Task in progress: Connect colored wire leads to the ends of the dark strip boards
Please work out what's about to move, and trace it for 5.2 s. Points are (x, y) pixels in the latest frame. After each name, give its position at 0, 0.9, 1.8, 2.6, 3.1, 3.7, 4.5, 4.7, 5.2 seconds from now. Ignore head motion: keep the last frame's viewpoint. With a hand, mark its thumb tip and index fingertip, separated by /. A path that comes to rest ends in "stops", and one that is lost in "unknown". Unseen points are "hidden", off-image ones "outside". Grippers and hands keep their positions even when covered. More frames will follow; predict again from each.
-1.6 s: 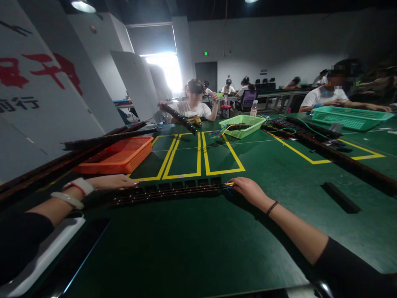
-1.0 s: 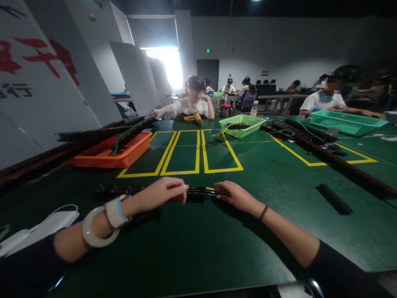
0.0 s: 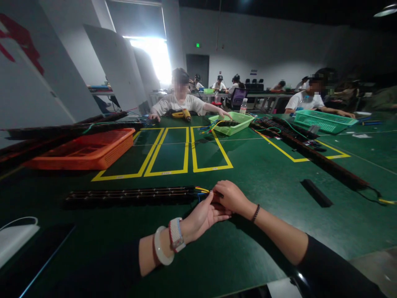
bunch of colored wire leads: (203, 192) (215, 200) (214, 201) (213, 201) (212, 199) (210, 193) (209, 193) (209, 194) (212, 191)
left hand: (216, 192)/(227, 203) (213, 192)/(219, 193) (212, 193)/(222, 196) (211, 191)/(222, 196) (212, 191)/(220, 193) (211, 188)/(218, 191) (208, 188)/(212, 189) (209, 188)/(213, 190) (205, 185)/(216, 188)
right hand: (215, 193)/(215, 196) (215, 189)/(213, 190) (203, 190)/(199, 192) (197, 182)/(191, 181) (216, 200)/(218, 195) (215, 196)/(215, 198) (215, 202)/(216, 196) (218, 201)/(217, 197) (221, 184)/(217, 184)

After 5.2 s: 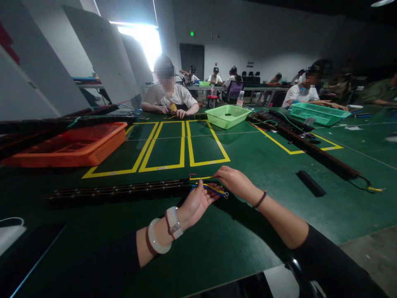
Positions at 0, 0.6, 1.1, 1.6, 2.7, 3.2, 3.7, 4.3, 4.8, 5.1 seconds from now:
bunch of colored wire leads: (209, 185) (209, 184) (208, 184) (208, 183) (206, 181) (206, 182) (205, 182) (206, 181) (199, 182) (197, 183)
left hand: (202, 178)/(214, 182) (203, 179)/(215, 181) (202, 178)/(215, 178) (207, 182)/(214, 184) (204, 180)/(214, 184) (211, 184)/(219, 194) (214, 186)/(220, 195) (212, 182)/(223, 193) (206, 179)/(212, 185) (206, 181)/(210, 184)
right hand: (219, 178)/(214, 178) (217, 180)/(212, 179) (219, 193)/(217, 190) (218, 178)/(216, 179) (216, 187)/(210, 184) (216, 188)/(216, 192) (211, 188)/(209, 180) (210, 186)/(212, 187) (212, 187)/(212, 189) (208, 190)/(207, 189)

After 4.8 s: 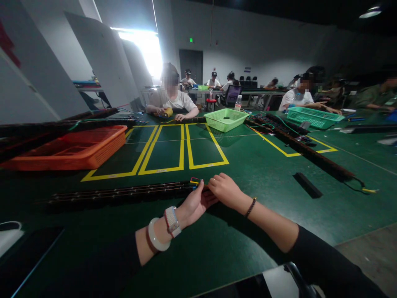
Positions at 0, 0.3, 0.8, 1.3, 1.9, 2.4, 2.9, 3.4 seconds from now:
bunch of colored wire leads: (198, 185) (196, 186) (206, 188) (208, 188) (209, 188) (208, 188) (208, 182) (206, 184)
left hand: (205, 181)/(211, 187) (205, 183)/(209, 186) (206, 183)/(212, 185) (206, 181)/(216, 188) (208, 184)/(219, 190) (205, 182)/(215, 187) (207, 182)/(215, 188) (206, 183)/(213, 190)
right hand: (211, 189)/(211, 191) (207, 192)/(206, 191) (213, 195)/(214, 191) (216, 179)/(213, 179) (215, 179)/(214, 177) (215, 205)/(212, 193) (217, 179)/(212, 178) (214, 185)/(212, 182)

